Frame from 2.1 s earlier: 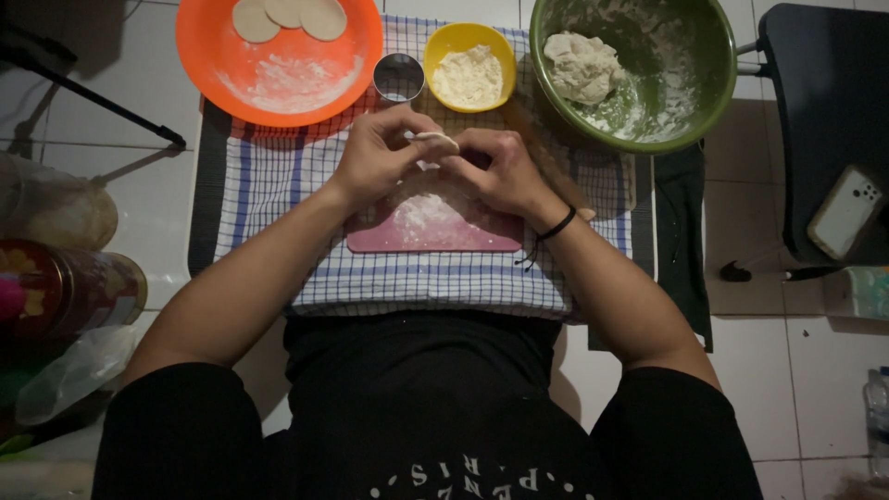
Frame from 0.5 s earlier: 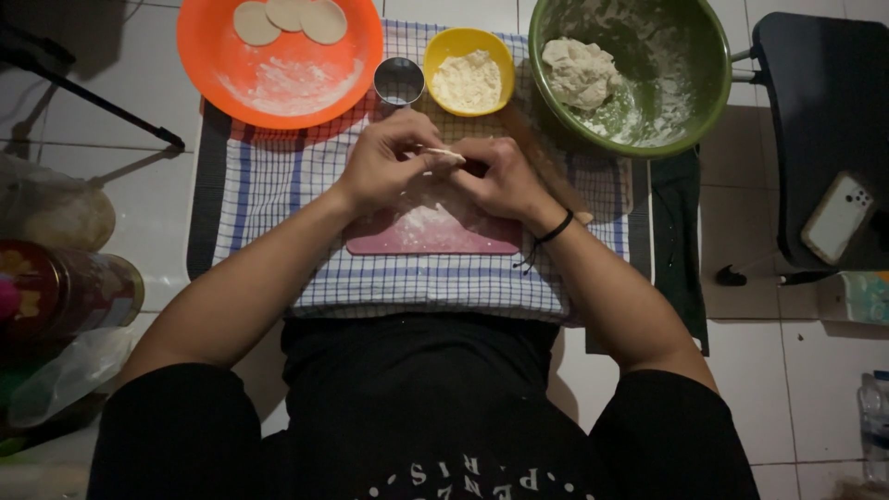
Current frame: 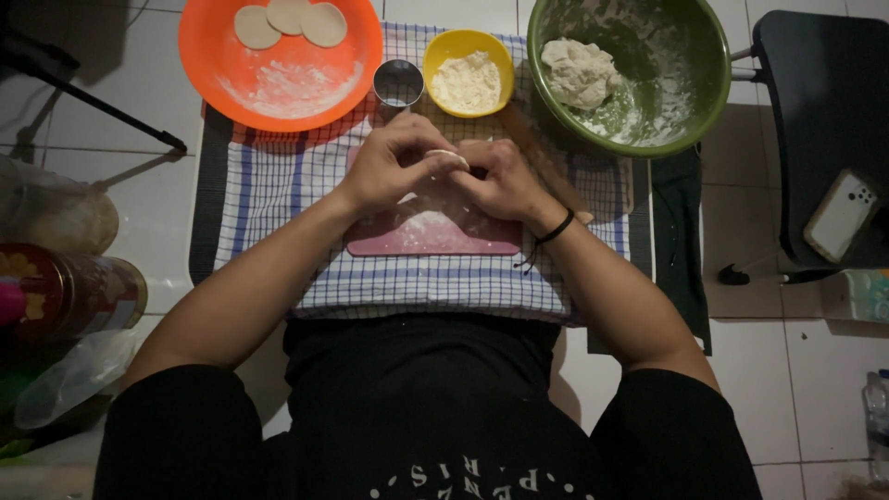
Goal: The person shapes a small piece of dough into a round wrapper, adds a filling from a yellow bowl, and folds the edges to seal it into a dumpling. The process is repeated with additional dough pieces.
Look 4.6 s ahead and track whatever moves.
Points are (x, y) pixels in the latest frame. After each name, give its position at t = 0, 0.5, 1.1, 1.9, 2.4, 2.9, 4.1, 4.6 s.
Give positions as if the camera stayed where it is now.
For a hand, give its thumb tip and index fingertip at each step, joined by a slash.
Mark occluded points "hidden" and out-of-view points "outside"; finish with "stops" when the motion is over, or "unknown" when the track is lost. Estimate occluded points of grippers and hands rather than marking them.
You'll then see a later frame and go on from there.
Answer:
small piece of white dough: (447, 160) (441, 150) (438, 151) (439, 152) (445, 152) (450, 139) stops
left hand: (455, 164)/(454, 151) (443, 135)/(449, 132) (448, 143)/(448, 124) (442, 137)/(445, 137) (445, 171)/(447, 115) (443, 158)/(446, 125) (445, 141)/(441, 131) (445, 143)/(446, 119)
right hand: (441, 171)/(458, 186) (439, 162)/(447, 172) (434, 165)/(447, 178) (435, 167)/(450, 175) (459, 156)/(444, 133) (456, 157)/(449, 124) (439, 153)/(440, 123) (453, 137)/(451, 125)

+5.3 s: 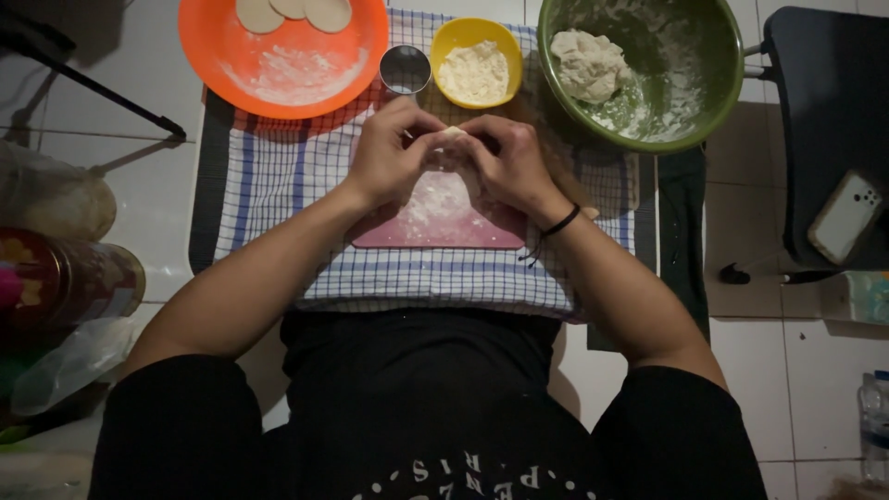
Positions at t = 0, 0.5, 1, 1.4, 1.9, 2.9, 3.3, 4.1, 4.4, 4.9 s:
right hand: (456, 137)/(454, 130) (452, 148)/(454, 139) (460, 127)/(455, 116) (458, 137)/(453, 121) (448, 142)/(451, 120) (448, 152)/(461, 87) (455, 145)/(465, 88) (449, 145)/(463, 84) (442, 160)/(456, 92) (441, 155)/(449, 142)

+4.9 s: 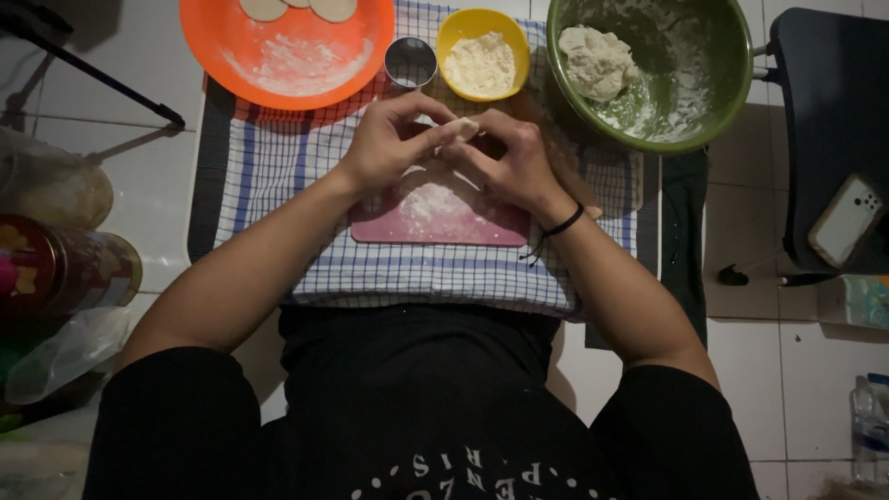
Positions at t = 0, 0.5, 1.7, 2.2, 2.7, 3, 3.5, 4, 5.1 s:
small piece of white dough: (463, 129) (464, 133) (459, 118) (452, 125) (451, 120) (447, 123) (442, 123) (441, 117) (454, 123)
left hand: (457, 134)/(458, 123) (465, 137)/(464, 122) (451, 110)/(451, 95) (466, 137)/(459, 103) (458, 132)/(460, 94) (457, 127)/(456, 101) (447, 116)/(447, 98) (456, 135)/(450, 102) (463, 126)/(457, 107)
right hand: (447, 148)/(455, 135) (450, 146)/(456, 143) (446, 139)/(454, 110) (446, 148)/(448, 111) (451, 142)/(454, 98) (448, 147)/(451, 106) (445, 157)/(446, 109) (451, 136)/(457, 138) (460, 126)/(459, 120)

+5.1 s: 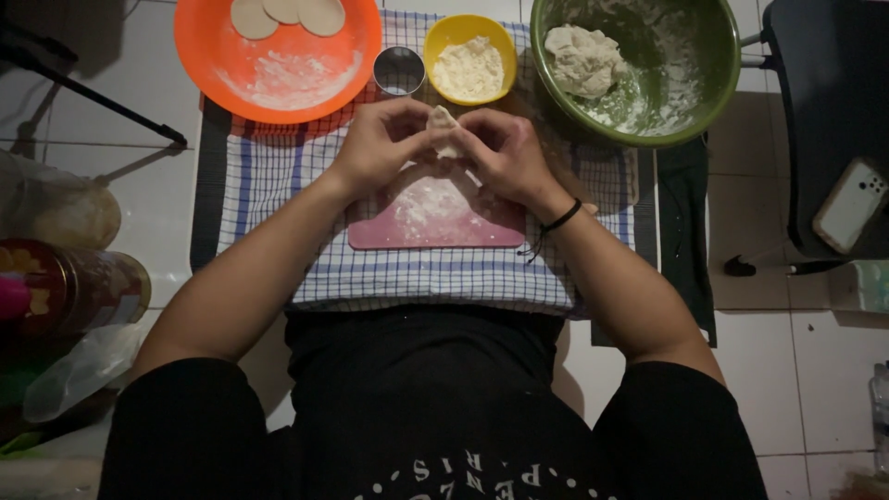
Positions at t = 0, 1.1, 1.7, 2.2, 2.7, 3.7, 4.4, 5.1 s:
left hand: (452, 131)/(445, 113) (450, 162)/(456, 133) (442, 151)/(450, 130) (435, 156)/(442, 150) (446, 135)/(445, 100) (443, 121)/(447, 113) (442, 130)/(441, 118) (451, 144)/(451, 104)
right hand: (449, 131)/(448, 126) (447, 141)/(451, 124) (444, 138)/(444, 123) (445, 149)/(447, 144) (453, 129)/(451, 114) (453, 128)/(445, 110) (453, 128)/(459, 96) (452, 127)/(449, 112)

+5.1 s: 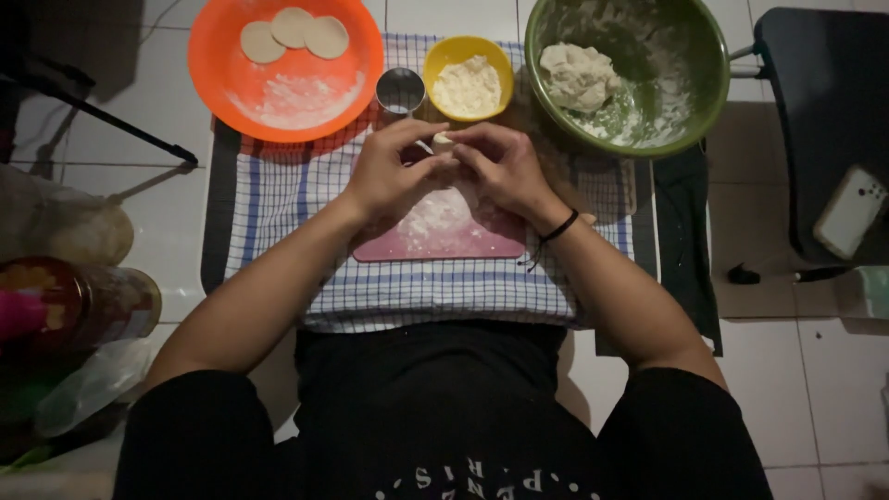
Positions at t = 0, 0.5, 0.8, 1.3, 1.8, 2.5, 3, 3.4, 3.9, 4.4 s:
small piece of white dough: (443, 143) (446, 145) (453, 146) (461, 155) (450, 148) (440, 139) (439, 152) (438, 136) (438, 130) (438, 137)
left hand: (452, 161)/(451, 123) (450, 158)/(450, 131) (450, 151)/(463, 129) (454, 153)/(462, 135) (452, 152)/(453, 127) (445, 150)/(451, 106) (444, 162)/(454, 120) (448, 143)/(449, 120) (442, 132)/(444, 115) (440, 141)/(443, 116)
right hand: (453, 145)/(449, 131) (455, 147)/(455, 138) (457, 145)/(460, 130) (461, 162)/(460, 144) (452, 176)/(452, 138) (446, 157)/(442, 146) (444, 160)/(442, 164) (452, 155)/(442, 140) (446, 147)/(439, 124) (441, 155)/(438, 116)

